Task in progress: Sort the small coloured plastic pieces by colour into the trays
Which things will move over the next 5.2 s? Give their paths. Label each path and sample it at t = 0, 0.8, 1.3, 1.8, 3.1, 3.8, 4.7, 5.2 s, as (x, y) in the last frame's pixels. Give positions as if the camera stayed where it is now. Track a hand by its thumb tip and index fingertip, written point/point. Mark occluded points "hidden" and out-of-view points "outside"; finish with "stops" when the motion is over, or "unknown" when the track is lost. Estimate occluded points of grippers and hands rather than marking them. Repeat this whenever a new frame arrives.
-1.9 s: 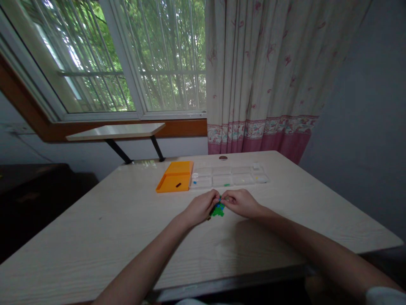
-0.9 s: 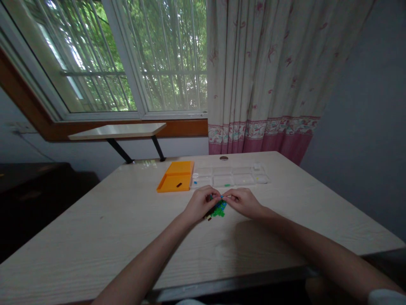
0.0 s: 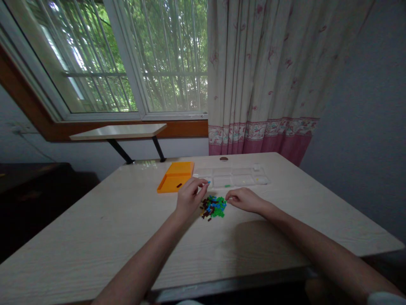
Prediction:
small blue plastic piece: (209, 182) (197, 180) stops
small green plastic piece: hidden hidden hidden (223, 199) (236, 181) (234, 177) (231, 181) (230, 184)
left hand: (206, 186)/(207, 184) (197, 183)/(198, 182) (221, 203)/(221, 201) (222, 202)/(220, 201) (200, 193)/(199, 196) (199, 201)/(205, 201) (197, 199)/(199, 202) (216, 200)/(217, 201)
right hand: (230, 201)/(227, 201) (230, 200)/(227, 200) (221, 199)/(222, 201) (222, 198)/(223, 201) (237, 183)/(236, 182) (236, 180)/(235, 179) (232, 190)/(229, 190) (222, 204)/(220, 201)

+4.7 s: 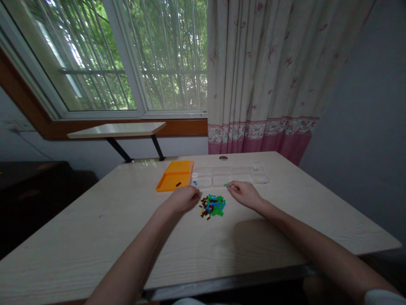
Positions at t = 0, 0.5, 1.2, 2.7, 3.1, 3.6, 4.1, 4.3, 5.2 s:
small blue plastic piece: hidden hidden (220, 199) (197, 175) (191, 179) (193, 180) stops
left hand: (196, 198)/(197, 201) (215, 198)/(216, 200) (217, 202)/(218, 202) (196, 178)/(195, 178) (190, 180)/(189, 180) (198, 188)/(200, 186) (211, 198)/(214, 198) stops
right hand: (231, 189)/(228, 189) (221, 202)/(219, 200) (223, 201)/(221, 201) (230, 192)/(229, 194) (229, 195)/(228, 197) (229, 199)/(218, 194) (225, 203)/(219, 199) (224, 202)/(219, 199) (220, 197)/(219, 198)

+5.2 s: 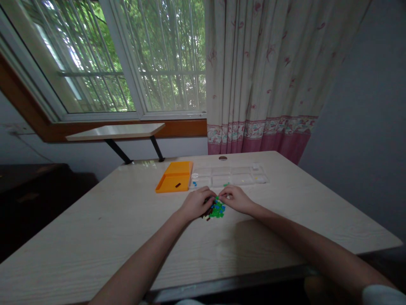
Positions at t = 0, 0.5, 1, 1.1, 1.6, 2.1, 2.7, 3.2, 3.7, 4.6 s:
small green plastic piece: (218, 197) (218, 195) (223, 186) (230, 179) (236, 175) (232, 176) (226, 183) stops
small cream plastic piece: hidden hidden hidden hidden hidden hidden hidden hidden (219, 196) (232, 183)
left hand: (214, 199)/(216, 199) (215, 197)/(216, 196) (210, 193)/(211, 193) (205, 193)/(206, 195) (197, 199)/(202, 199) (199, 200)/(202, 202) (200, 201)/(203, 203) (211, 193)/(212, 194) (220, 195)/(219, 199) (199, 203)/(202, 207)
right hand: (220, 198)/(219, 198) (220, 197)/(219, 193) (226, 189)/(225, 186) (233, 182)/(231, 180) (240, 178)/(238, 175) (234, 178)/(233, 176) (229, 189)/(226, 189) (224, 196)/(220, 195) (222, 198)/(220, 196) (235, 184)/(233, 184)

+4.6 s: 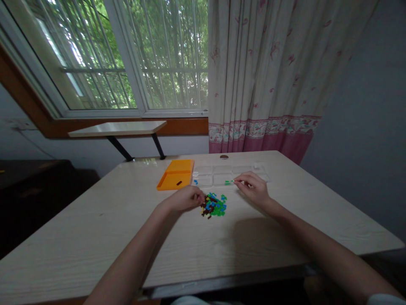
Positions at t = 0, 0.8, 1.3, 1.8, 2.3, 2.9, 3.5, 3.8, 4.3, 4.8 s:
small cream plastic piece: (234, 181) (239, 174) (243, 174) (243, 179) stops
small cream plastic piece: hidden hidden hidden hidden hidden (220, 198) (221, 195) (220, 195) (221, 195) (239, 175)
left hand: (200, 201)/(203, 205) (198, 199)/(202, 199) (199, 199)/(201, 201) (200, 199)/(203, 200) (202, 197)/(203, 199) (219, 197)/(219, 199) (221, 198)/(221, 197) (220, 197)/(220, 197) (220, 197)/(221, 197) (198, 206)/(199, 205)
right hand: (237, 182)/(235, 183) (242, 176)/(240, 176) (245, 175)/(243, 175) (227, 193)/(225, 194) (227, 195)/(224, 196) (222, 199)/(220, 199) (223, 198)/(222, 198) (224, 198)/(222, 197) (224, 198)/(223, 197) (242, 179)/(241, 178)

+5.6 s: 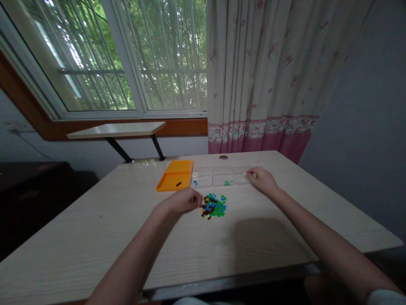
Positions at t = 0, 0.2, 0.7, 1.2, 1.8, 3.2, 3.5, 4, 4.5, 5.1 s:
small dark brown plastic piece: hidden hidden hidden hidden (221, 196) (186, 172) (181, 181) (182, 184) stops
left hand: (196, 206)/(199, 209) (198, 200)/(199, 203) (218, 200)/(218, 202) (218, 202)/(219, 203) (219, 198)/(220, 197) (185, 175)/(186, 175) (178, 179)/(176, 180) (178, 178)/(178, 179) (216, 195)/(218, 195) (222, 196)/(221, 198)
right hand: (248, 174)/(247, 173) (248, 174)/(246, 173) (223, 202)/(220, 200) (223, 202)/(222, 201) (224, 197)/(223, 197) (227, 199)/(225, 198) (227, 199)/(225, 199) (228, 198)/(225, 198) (226, 193)/(224, 195) (226, 195)/(221, 194)

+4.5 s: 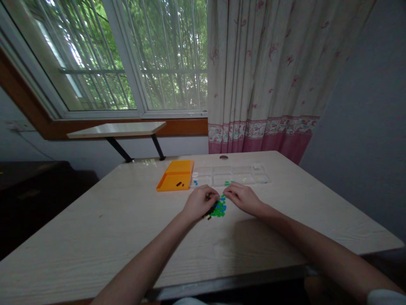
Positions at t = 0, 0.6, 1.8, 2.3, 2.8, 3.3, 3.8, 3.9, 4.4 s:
small green plastic piece: hidden (221, 194) (236, 177) (231, 179) stops
left hand: (216, 195)/(218, 196) (222, 196)/(221, 198) (203, 193)/(205, 195) (202, 194)/(205, 196) (206, 196)/(209, 197) (210, 198)/(212, 198) (218, 196)/(218, 200) stops
right hand: (227, 194)/(224, 195) (226, 196)/(221, 195) (240, 179)/(237, 178) (235, 179)/(233, 179) (233, 186)/(230, 187) (226, 200)/(224, 202) (225, 199)/(223, 196) stops

